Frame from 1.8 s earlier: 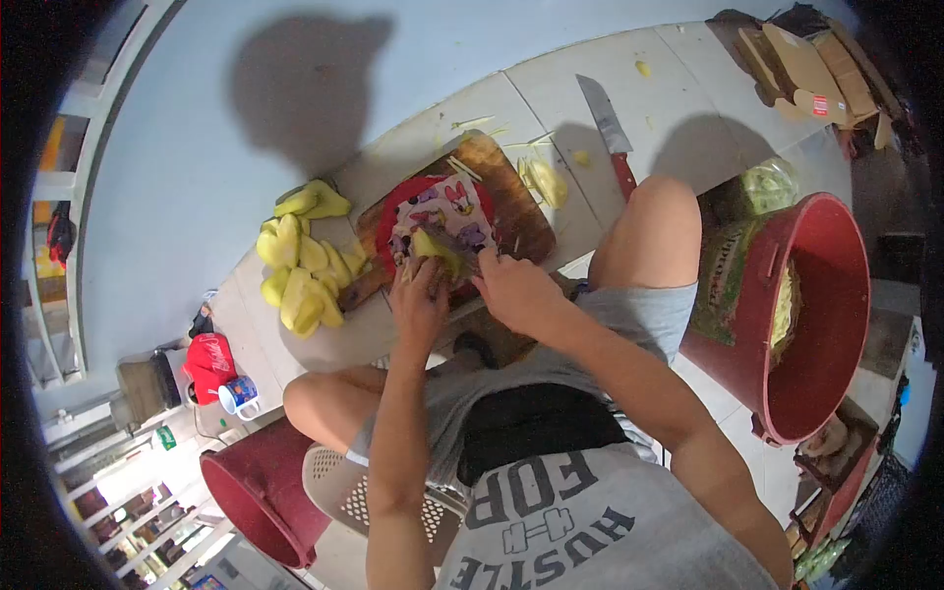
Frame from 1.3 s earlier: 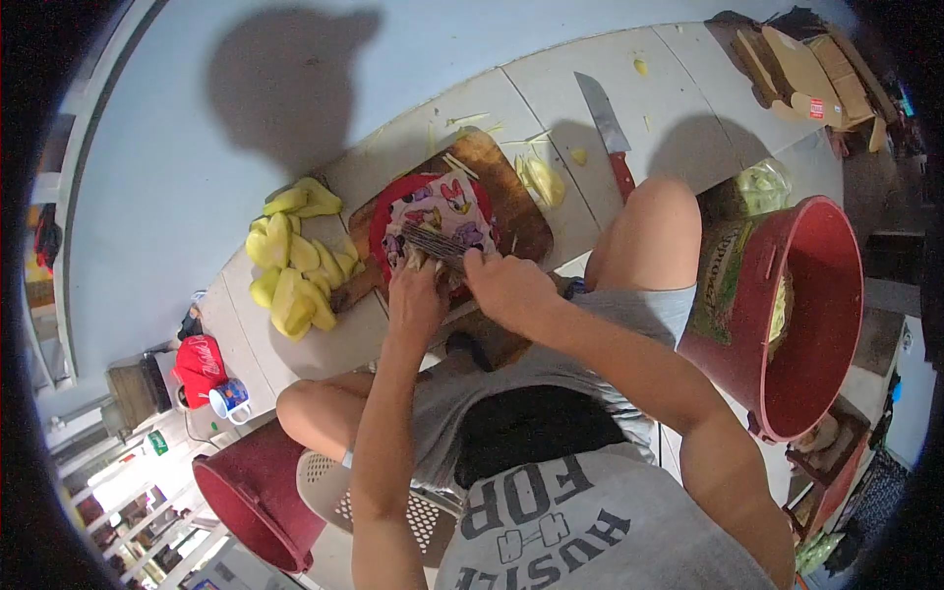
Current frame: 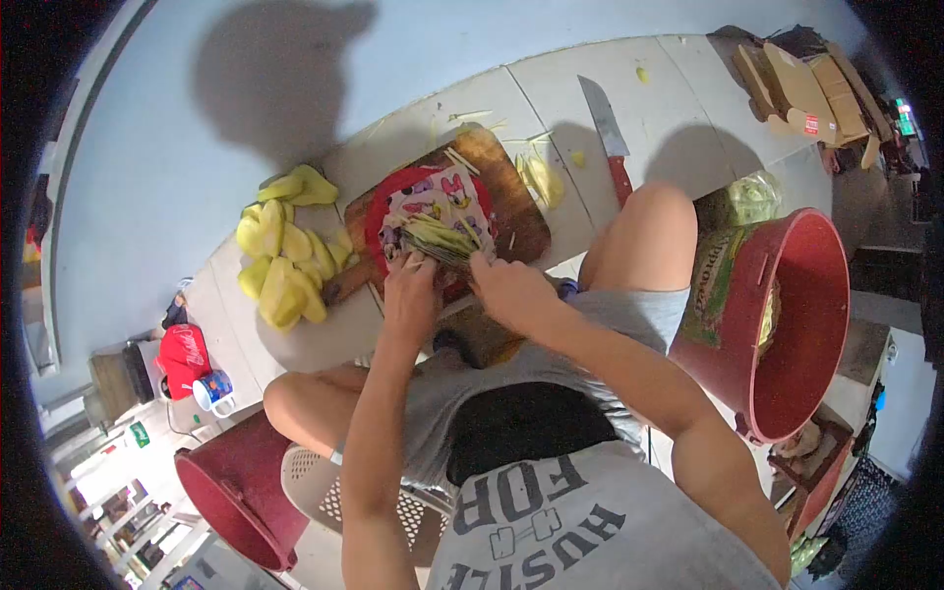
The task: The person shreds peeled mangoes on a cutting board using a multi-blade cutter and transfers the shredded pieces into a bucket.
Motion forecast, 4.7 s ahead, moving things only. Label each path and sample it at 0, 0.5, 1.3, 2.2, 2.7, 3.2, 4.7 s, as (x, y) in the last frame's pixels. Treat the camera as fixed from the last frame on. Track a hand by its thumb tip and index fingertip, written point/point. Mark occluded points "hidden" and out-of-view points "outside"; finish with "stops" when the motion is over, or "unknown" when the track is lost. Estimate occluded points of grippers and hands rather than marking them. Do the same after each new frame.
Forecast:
knife with dark striped blade: (445, 255) (444, 257) (435, 272) (445, 275) (445, 284) (448, 288) (434, 304)
right hand: (468, 285)/(480, 267) (467, 289)/(481, 276) (460, 302)/(474, 290) (472, 298)/(483, 286) (471, 301)/(483, 290) (480, 305)/(482, 295) (461, 317)/(471, 306)

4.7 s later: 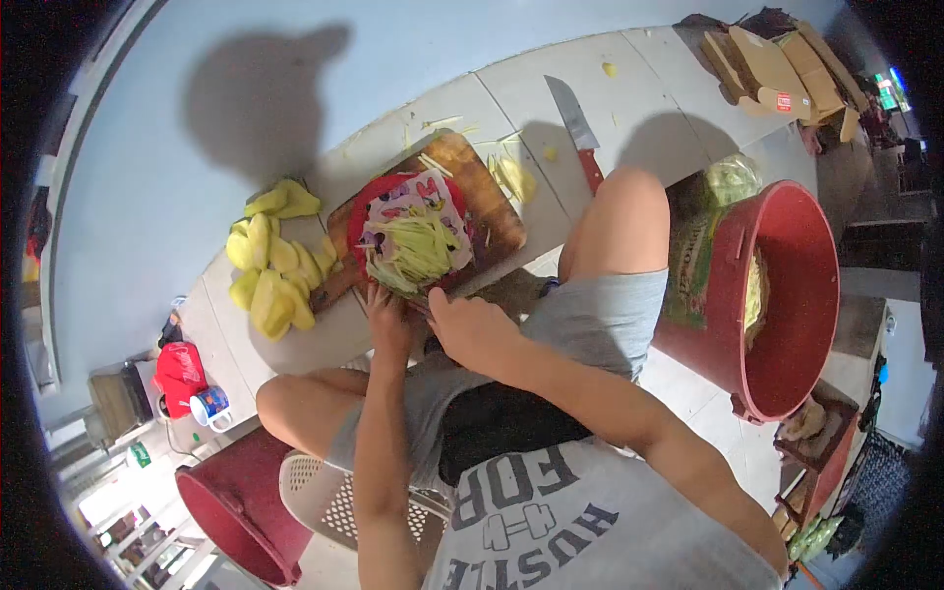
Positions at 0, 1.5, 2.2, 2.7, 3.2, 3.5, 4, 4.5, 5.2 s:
knife with dark striped blade: (413, 301) (453, 263) (463, 283) (431, 153) (404, 149) (423, 110) (870, 215) (858, 245) (711, 150)
red-edged cartoon print cloth mat: (411, 230) (411, 230) (411, 230) (405, 231) (403, 229) (413, 207) (785, 234) (758, 241) (432, 169)
peeled green mango piece: (411, 249) (417, 236) (419, 230) (408, 241) (407, 241) (428, 220) (829, 265) (801, 313) hidden
left hand: (411, 296)/(409, 277) (409, 287)/(425, 251) (386, 281)/(407, 237) (379, 281)/(362, 281) (372, 261)/(375, 264) (371, 244)/(372, 244) (804, 236)/(800, 233) (781, 222)/(783, 224) (359, 191)/(361, 186)
right hand: (440, 312)/(450, 301) (484, 290)/(476, 271) (514, 316)/(507, 295) (459, 214)/(459, 184) (446, 189)/(444, 178) (462, 163)/(472, 142) (843, 252)/(861, 248) (827, 281)/(844, 274) (697, 229)/(713, 208)

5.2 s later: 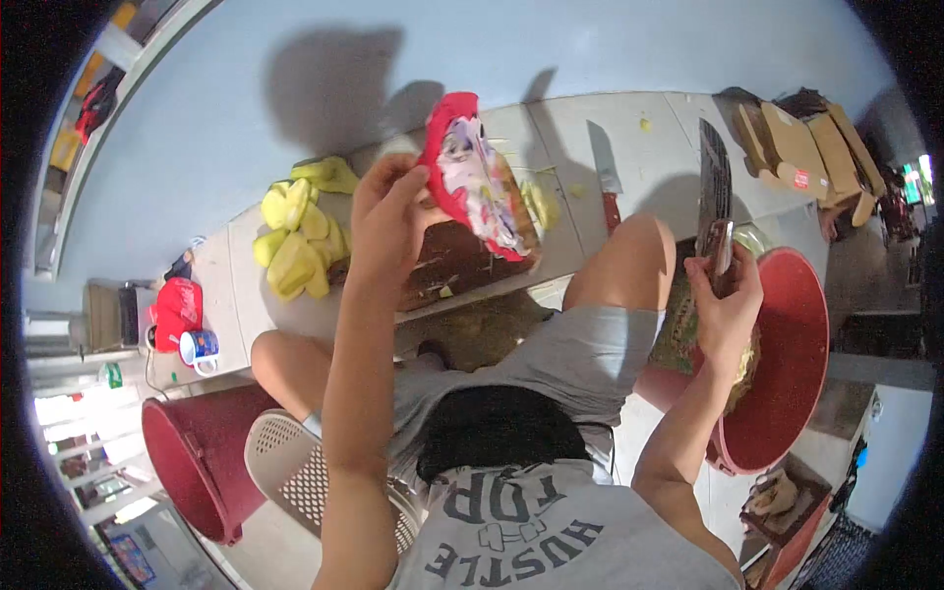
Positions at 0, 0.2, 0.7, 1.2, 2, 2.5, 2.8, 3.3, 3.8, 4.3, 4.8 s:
knife with dark striped blade: (715, 199) (634, 185) (452, 237) (458, 235) (462, 240) (476, 238) (467, 249) (476, 267) (461, 254) (459, 245) (463, 251)
red-edged cartoon print cloth mat: (475, 177) (447, 229) stops
peeled green mango piece: (291, 267) (291, 267) (306, 268) (307, 256) (387, 230) (439, 237) (438, 230) (437, 239) (437, 239) (436, 243) (437, 248)
left hand: (420, 169)/(423, 166) (352, 247)/(354, 244) (294, 274)/(280, 253) (325, 264)/(305, 231) (380, 240)/(379, 238) (441, 263)/(424, 246) (444, 256)/(435, 241) stops
right hand: (694, 265)/(711, 250) (635, 256)/(650, 231) (469, 270)/(483, 254) (476, 269)/(488, 252) (473, 275)/(485, 258) (485, 273)/(498, 264) (479, 282)/(492, 269) (484, 293)/(500, 283) (476, 299)/(494, 288) (474, 272)/(489, 265) (481, 277)/(495, 273)

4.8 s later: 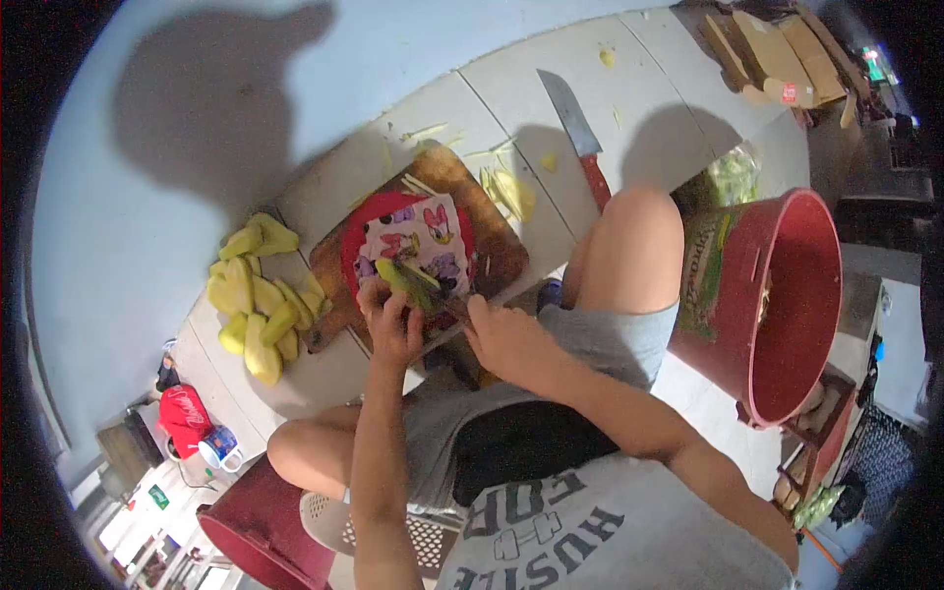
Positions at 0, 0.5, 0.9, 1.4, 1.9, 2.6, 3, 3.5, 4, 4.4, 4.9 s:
knife with dark striped blade: (437, 296) (418, 292) (423, 308) (420, 310) (420, 313) (424, 316) (421, 311) (418, 298) (441, 295) (434, 321) (413, 314)
peeled green mango piece: (406, 283) (408, 278) (407, 282) (410, 265) stops
left hand: (414, 304)/(402, 285) (418, 308)/(402, 288) (418, 307)/(401, 286) (415, 305)/(394, 283) (416, 305)/(392, 283) (415, 304)/(396, 282) (416, 307)/(393, 280) (417, 303)/(398, 286) (404, 301)/(385, 284) (406, 299)/(385, 284) (394, 295)/(374, 279)
right hand: (467, 322)/(482, 310) (451, 322)/(462, 306) (457, 329)/(466, 314) (465, 346)/(474, 332) (464, 351)/(473, 337) (463, 357)/(479, 341) (457, 353)/(471, 338) (444, 328)/(458, 311) (469, 333)/(486, 314) (466, 359)/(479, 335) (445, 348)/(458, 327)

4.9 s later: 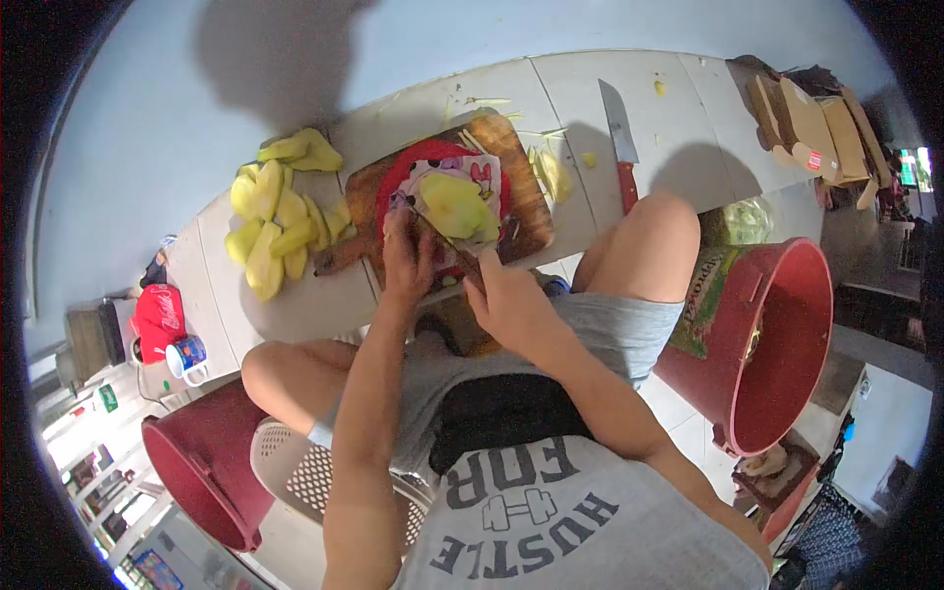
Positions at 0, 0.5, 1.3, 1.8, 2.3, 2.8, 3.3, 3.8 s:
knife with dark striped blade: (447, 243) (439, 234) (514, 183) (541, 171) (544, 182) (536, 186) (531, 200) (488, 222)
left hand: (427, 229)/(413, 208) (424, 227)/(412, 205) (432, 225)/(420, 208) (496, 221)/(469, 174) (483, 219)/(461, 179) (486, 225)/(477, 192) (473, 244)/(479, 224) (444, 262)/(441, 239)
right hand: (468, 284)/(486, 267) (455, 266)/(473, 252) (521, 232)/(534, 213) (550, 225)/(563, 216) (548, 232)/(561, 214) (542, 236)/(552, 217) (534, 241)/(548, 223) (505, 254)/(519, 242)

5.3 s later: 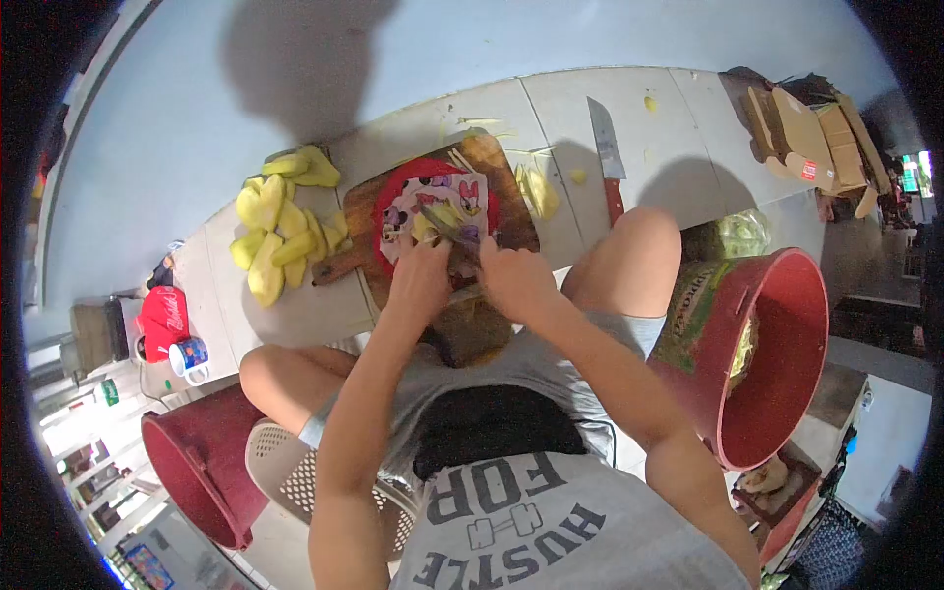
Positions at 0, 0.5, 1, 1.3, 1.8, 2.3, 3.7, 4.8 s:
knife with dark striped blade: (451, 236) (448, 235) (446, 235) (452, 240) (450, 240) (444, 244) (452, 263) (454, 273)
right hand: (472, 270)/(489, 256) (471, 266)/(487, 254) (467, 270)/(486, 254) (473, 270)/(491, 255) (471, 273)/(489, 258) (464, 277)/(484, 263) (466, 285)/(486, 272) (468, 291)/(487, 281)

